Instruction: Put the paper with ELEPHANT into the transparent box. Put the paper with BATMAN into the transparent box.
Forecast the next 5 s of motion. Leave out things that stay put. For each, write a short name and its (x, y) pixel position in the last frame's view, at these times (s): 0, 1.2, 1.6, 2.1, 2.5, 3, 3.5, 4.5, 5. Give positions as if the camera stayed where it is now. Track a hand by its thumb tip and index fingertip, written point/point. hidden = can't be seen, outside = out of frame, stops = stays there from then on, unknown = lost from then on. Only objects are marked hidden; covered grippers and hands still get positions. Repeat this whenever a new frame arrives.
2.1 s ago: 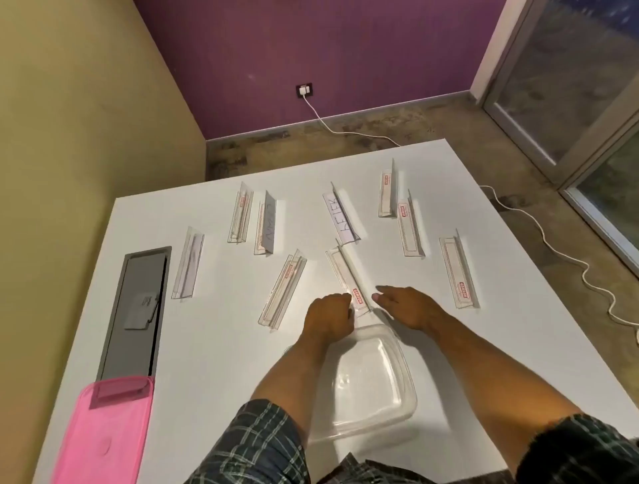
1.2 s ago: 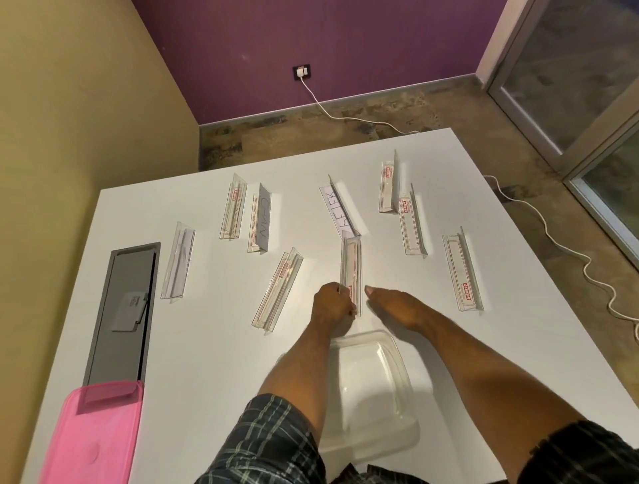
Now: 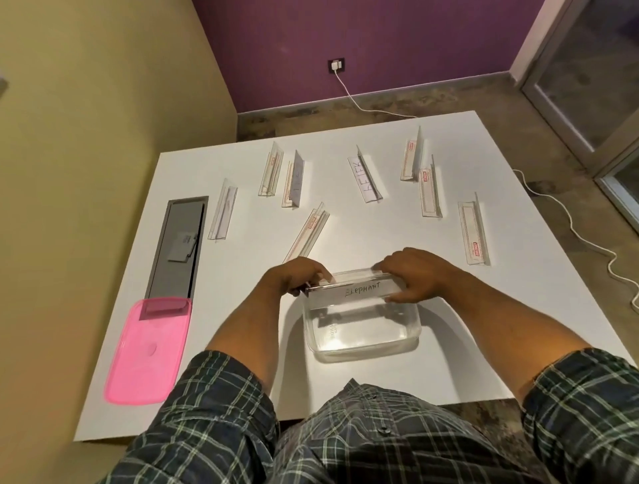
ELEPHANT name card in clear holder: (355, 289) (354, 304) stops
BATMAN name card in clear holder: (309, 236) (309, 236) (309, 236) (309, 236) (306, 237) (305, 235) (305, 230) (352, 278) (357, 319)
left hand: (322, 284)/(331, 288) (307, 296)/(316, 298) (309, 298)/(317, 298) (323, 292)/(317, 295) (287, 261)/(283, 256) (294, 262)/(291, 263) (279, 247)/(286, 247) (302, 278)/(314, 286) (335, 319)/(325, 312)
right hand: (388, 301)/(376, 271) (406, 318)/(392, 306) (403, 314)/(393, 304) (363, 297)/(366, 291) (339, 239)/(339, 228) (315, 250)/(306, 224) (329, 247)/(315, 212) (382, 286)/(375, 262) (390, 316)/(388, 296)

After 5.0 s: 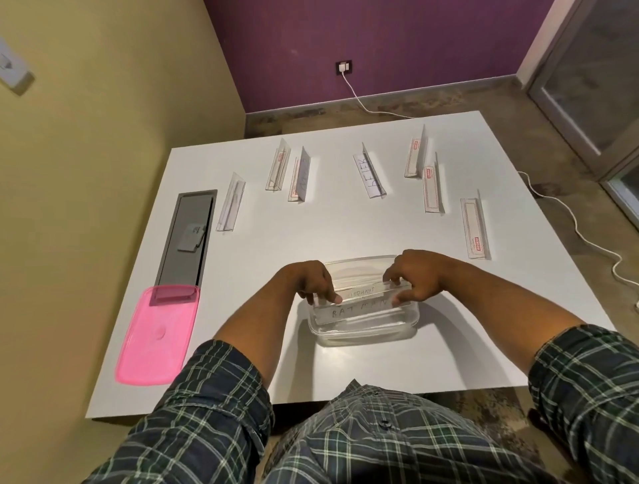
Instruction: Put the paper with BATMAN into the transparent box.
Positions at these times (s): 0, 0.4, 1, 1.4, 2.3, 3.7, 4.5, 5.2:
BATMAN name card in clear holder: (359, 306) (363, 316) (361, 323) stops
BUTTER name card in clear holder: (231, 203) (231, 203) (231, 203) (231, 203) (231, 203) (231, 201) (292, 223) (363, 277)
left hand: (339, 305)/(329, 300) (330, 321)/(328, 305) (323, 313)/(324, 309) (325, 315)/(327, 310) (255, 239)/(250, 251) (215, 223)/(220, 221) (250, 228)/(254, 228) (331, 276)/(325, 277)
right hand: (392, 303)/(390, 286) (393, 310)/(394, 291) (395, 312)/(389, 302) (393, 315)/(394, 308) (307, 218)/(319, 221) (238, 232)/(230, 213) (333, 233)/(315, 192) (391, 286)/(389, 261)

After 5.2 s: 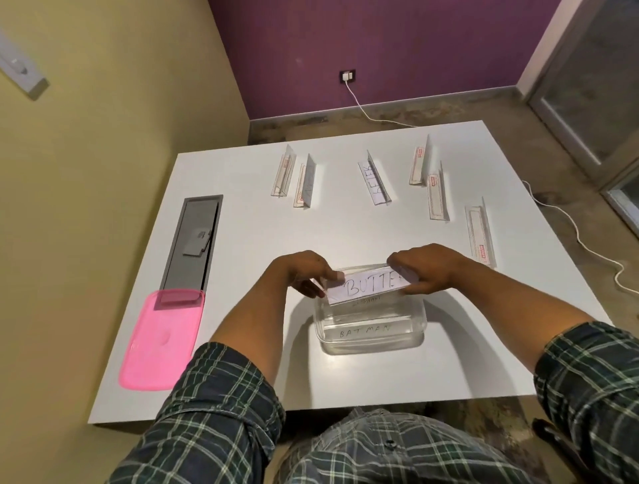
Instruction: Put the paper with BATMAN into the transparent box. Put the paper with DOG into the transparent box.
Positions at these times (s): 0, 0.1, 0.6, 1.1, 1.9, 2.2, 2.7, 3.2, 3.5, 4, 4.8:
BUTTER name card in clear holder: (369, 283) (370, 288) (366, 302) (366, 297) (364, 291) (363, 291) (360, 294) (364, 298) (368, 297) stops
left hand: (338, 282)/(332, 283) (339, 295)/(335, 288) (331, 297)/(328, 295) (338, 302)/(328, 299) (346, 302)/(337, 281) (337, 299)/(336, 286) (330, 290)/(334, 288) (335, 296)/(344, 288) (355, 291)/(350, 281) (420, 251)/(420, 251) (494, 245)/(495, 255)
right hand: (398, 292)/(396, 268) (399, 298)/(397, 272) (394, 309)/(392, 287) (393, 305)/(390, 285) (401, 299)/(396, 281) (398, 292)/(388, 280) (394, 288)/(381, 278) (415, 304)/(405, 302) (405, 298)/(402, 291) (476, 264)/(474, 247) (494, 278)/(487, 245)

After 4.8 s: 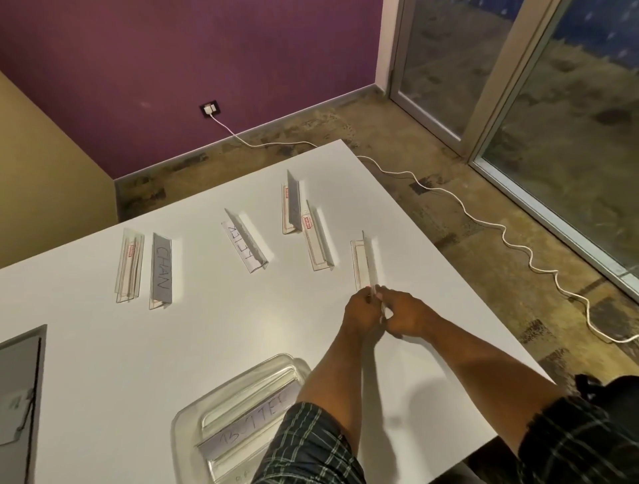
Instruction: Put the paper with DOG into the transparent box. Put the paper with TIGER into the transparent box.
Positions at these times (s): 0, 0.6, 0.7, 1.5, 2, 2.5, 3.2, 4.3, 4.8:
DOG name card in clear holder: (365, 274) (351, 277) (336, 281) (248, 422) (256, 451) (264, 450) (265, 455) stops
left hand: (379, 294)/(384, 303) (312, 299)/(325, 289) (288, 303)/(306, 292) (206, 421)/(202, 434) outside/(213, 467) (217, 479)/(211, 463) (224, 479)/(218, 454) (152, 360)/(149, 372) (138, 321)/(137, 313)
right hand: (391, 328)/(376, 287) (378, 294)/(363, 250) (368, 291)/(354, 249) (279, 434)/(270, 392) (287, 454)/(282, 412) (304, 443)/(289, 412) (308, 420)/(295, 411) (195, 342)/(201, 321) (179, 308)/(178, 281)

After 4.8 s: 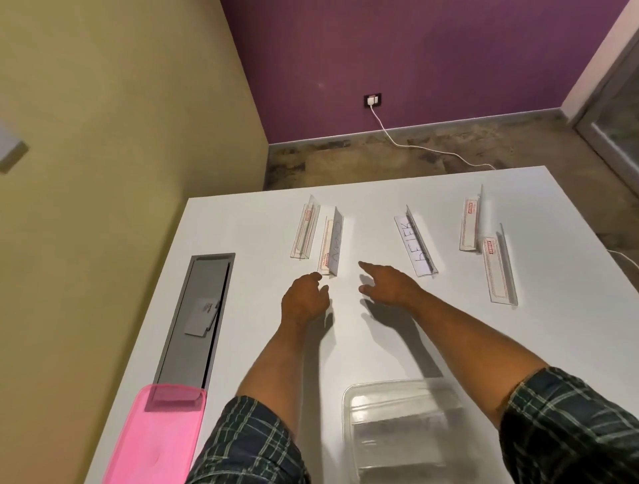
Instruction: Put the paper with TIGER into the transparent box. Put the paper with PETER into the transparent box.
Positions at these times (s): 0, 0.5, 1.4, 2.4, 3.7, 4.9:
TIGER / CHAN name card in clear holder: (330, 242) (331, 240) (331, 250) (398, 372) (404, 416) (412, 415)
left hand: (325, 284)/(320, 275) (326, 268)/(334, 274) (302, 276)/(309, 279) (344, 371)/(352, 379) (350, 420)/(360, 417) (418, 313)/(410, 303)
right hand: (361, 287)/(361, 261) (336, 290)/(340, 263) (373, 296)/(374, 254) (443, 410)/(432, 363) (453, 406)/(437, 394) (457, 304)/(465, 257)

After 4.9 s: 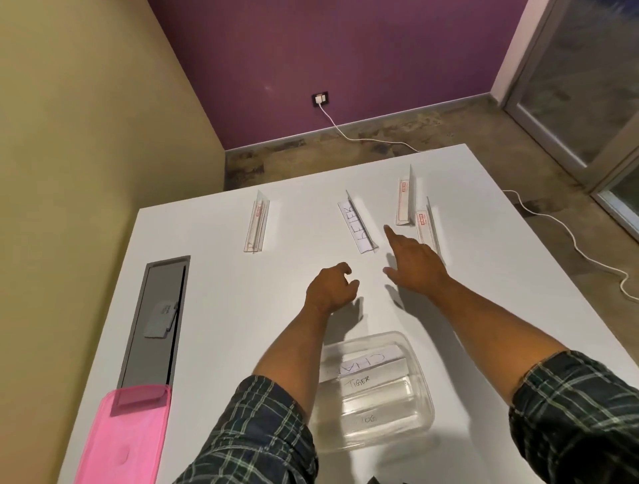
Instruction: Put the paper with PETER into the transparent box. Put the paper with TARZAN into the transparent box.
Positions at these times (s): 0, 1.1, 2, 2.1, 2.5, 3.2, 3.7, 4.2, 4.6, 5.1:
PETER name card in clear holder: (356, 225) (353, 217) (344, 302) (348, 317) (364, 373) (365, 405) (368, 411) (367, 418) stops
left hand: (354, 282)/(349, 275) (361, 246)/(365, 246) (301, 302)/(317, 307) (302, 321)/(313, 327) (345, 369)/(325, 373) (321, 417)/(320, 398) (322, 414)/(320, 398) (320, 427)/(319, 398) (335, 381)/(321, 382) (251, 311)/(264, 294)
right hand: (387, 269)/(390, 227) (381, 273)/(361, 238) (376, 322)/(370, 290) (381, 338)/(376, 308) (398, 391)/(389, 356) (401, 418)/(399, 388) (405, 418)/(396, 391) (401, 411)/(395, 391) (370, 385)/(384, 375) (324, 297)/(331, 298)

